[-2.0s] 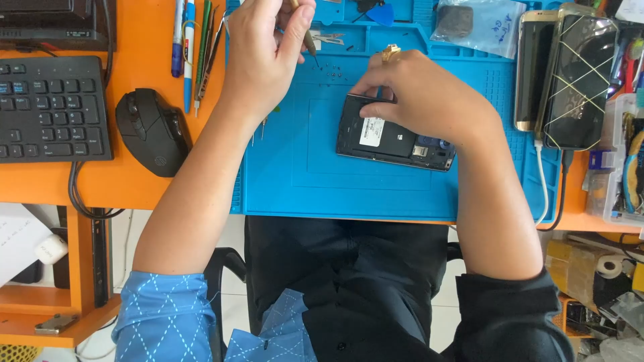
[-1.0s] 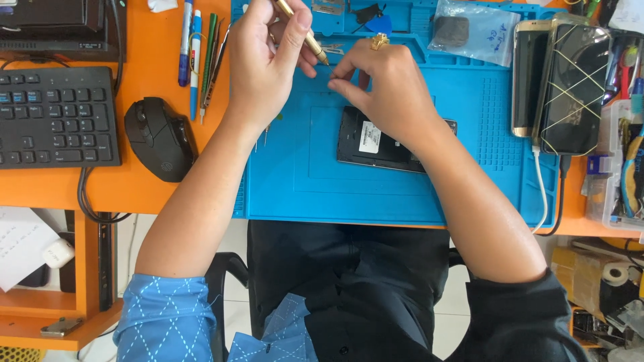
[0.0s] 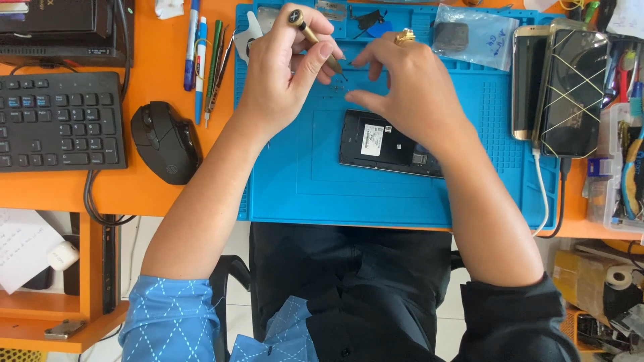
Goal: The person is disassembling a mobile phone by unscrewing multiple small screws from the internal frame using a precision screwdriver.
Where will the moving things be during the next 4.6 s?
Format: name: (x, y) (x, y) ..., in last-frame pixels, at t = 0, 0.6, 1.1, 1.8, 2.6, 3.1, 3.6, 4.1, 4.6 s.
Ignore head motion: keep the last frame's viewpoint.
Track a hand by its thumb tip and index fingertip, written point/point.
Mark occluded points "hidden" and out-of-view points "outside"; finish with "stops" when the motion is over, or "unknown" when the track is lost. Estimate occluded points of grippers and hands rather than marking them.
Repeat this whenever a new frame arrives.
gold precision screwdriver: (317, 43) (345, 69) (351, 86) (353, 85) (356, 79) (325, 51) (327, 49) stops
left hand: (330, 45)/(327, 37) (358, 83)/(352, 39) (363, 80)/(367, 64) (363, 75)/(371, 62) (370, 86)/(379, 62) (330, 41)/(328, 41) (330, 40)/(329, 33) (327, 38)/(320, 26) (325, 38)/(313, 16)
right hand: (349, 100)/(361, 70) (367, 118)/(366, 111) (363, 118)/(368, 113) (364, 118)/(367, 114) (363, 119)/(368, 112) (357, 115)/(365, 110) (359, 110)/(367, 107) (352, 86)/(356, 74) (348, 86)/(359, 82)

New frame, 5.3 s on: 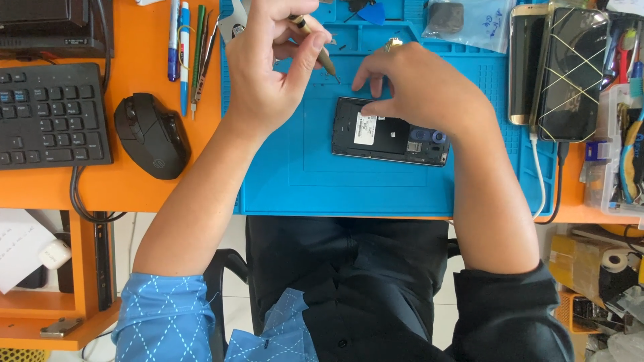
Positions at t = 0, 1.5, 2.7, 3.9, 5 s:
gold precision screwdriver: (316, 46) (343, 79) (346, 107) (313, 42) (300, 28)
black phone with open back and white label: (391, 132) (390, 127) (391, 132) (384, 157) (378, 157)
left hand: (322, 35)/(312, 9) (351, 77)/(355, 72) (355, 122)/(363, 109) (318, 38)/(314, 26) (300, 13)/outside
right hand: (364, 113)/(360, 90) (373, 79)/(373, 64) (378, 97)/(362, 83) (348, 134)/(346, 131) (316, 82)/(322, 64)

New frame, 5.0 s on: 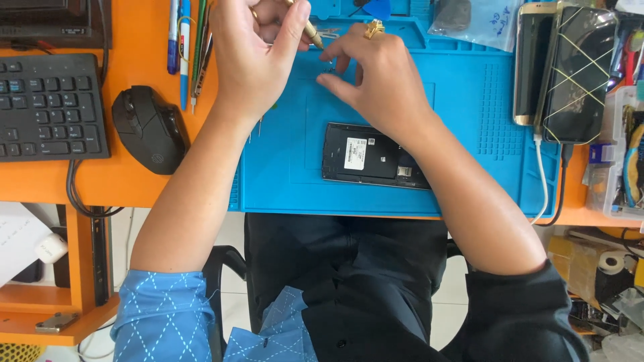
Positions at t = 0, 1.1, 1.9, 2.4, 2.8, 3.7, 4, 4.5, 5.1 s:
gold precision screwdriver: (306, 24) (304, 17) (306, 19) (309, 23) (312, 38) (328, 127) (325, 121) (328, 122) (334, 128)
left hand: (306, 9)/outside (312, 12)/outside (312, 16)/outside (324, 29)/(306, 6) (323, 41)/(308, 23) (332, 135)/(332, 113) (326, 123)/(335, 109) (333, 128)/(337, 114) (337, 135)/(343, 121)
right hand: (319, 80)/(327, 61) (325, 67)/(337, 66) (326, 63)/(341, 65) (328, 63)/(345, 63) (351, 129)/(348, 111) (355, 132)/(348, 118) (353, 134)/(347, 125) stops

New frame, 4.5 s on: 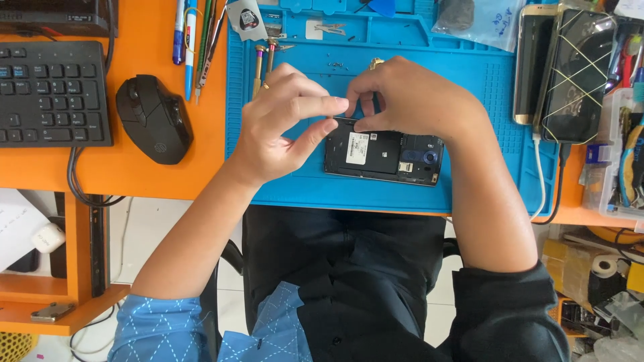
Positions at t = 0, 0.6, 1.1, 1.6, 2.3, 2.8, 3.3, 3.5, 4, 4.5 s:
gold precision screwdriver: (333, 115) (338, 120) (336, 116) (337, 114) (340, 121) (341, 119) (338, 113) (338, 113) (291, 66) (286, 60)
left hand: (338, 120)/(342, 106) (341, 128)/(348, 114) (350, 138)/(352, 104) (339, 122)/(353, 98) (348, 130)/(355, 110) (348, 131)/(353, 103) (345, 126)/(349, 97) (344, 127)/(349, 97) (296, 68)/(296, 54) (292, 58)/(289, 47)
right hand: (358, 129)/(353, 120) (356, 129)/(354, 122) (358, 127)/(365, 122) (357, 127)/(364, 120) (361, 123)/(359, 124) (361, 124)/(358, 122) (356, 127)/(360, 120) (359, 125)/(353, 120) (361, 93)/(366, 96) (366, 55)/(369, 56)

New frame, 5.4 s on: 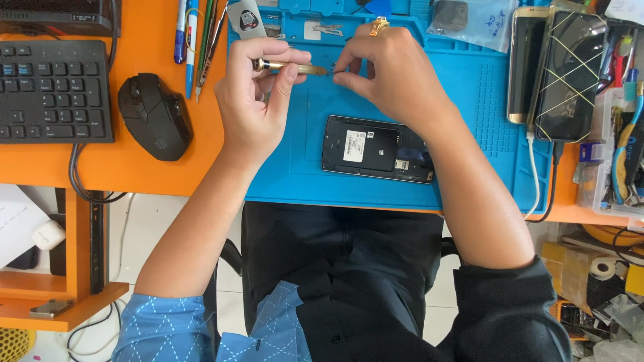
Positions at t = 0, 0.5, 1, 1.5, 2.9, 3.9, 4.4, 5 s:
gold precision screwdriver: (289, 67) (286, 67) (285, 67) (286, 68) (316, 119) (330, 125) (332, 130) (334, 131)
left hand: (295, 67)/(285, 51) (291, 63)/(281, 48) (290, 65)/(276, 46) (290, 64)/(281, 46) (325, 129)/(319, 107) (331, 129)/(346, 124) (338, 139)/(343, 129) (338, 139)/(348, 129)
right hand: (334, 79)/(341, 75) (335, 81)/(341, 75) (334, 85)/(340, 79) (334, 84)/(338, 77) (344, 127)/(338, 111) (346, 124)/(342, 119) stops

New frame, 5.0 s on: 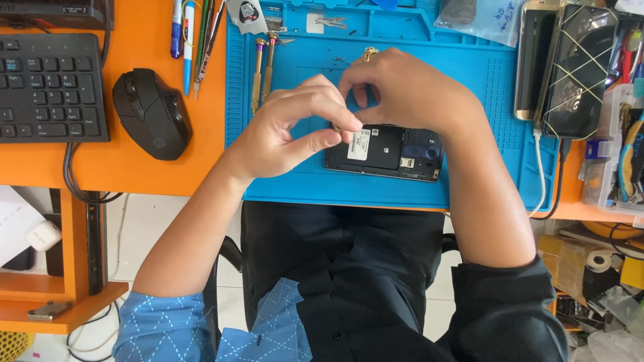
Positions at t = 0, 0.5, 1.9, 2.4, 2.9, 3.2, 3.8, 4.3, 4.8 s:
gold precision screwdriver: (340, 130) (340, 119) (305, 59) (306, 61) (302, 61) (299, 60) (320, 106) (332, 114) (343, 117)
left hand: (345, 138)/(355, 128) (349, 133)/(361, 108) (305, 64)/(298, 56) (306, 67)/(301, 57) (304, 64)/(296, 49) (301, 61)/(286, 44) (319, 106)/(306, 85) (341, 125)/(332, 102) (341, 115)/(350, 107)
right hand: (348, 120)/(345, 115) (346, 119)/(349, 114) (340, 67)/(345, 48) (344, 60)/(351, 55) (342, 64)/(350, 57) (342, 66)/(349, 59) (352, 118)/(348, 102) (353, 123)/(349, 104) (354, 123)/(351, 108)

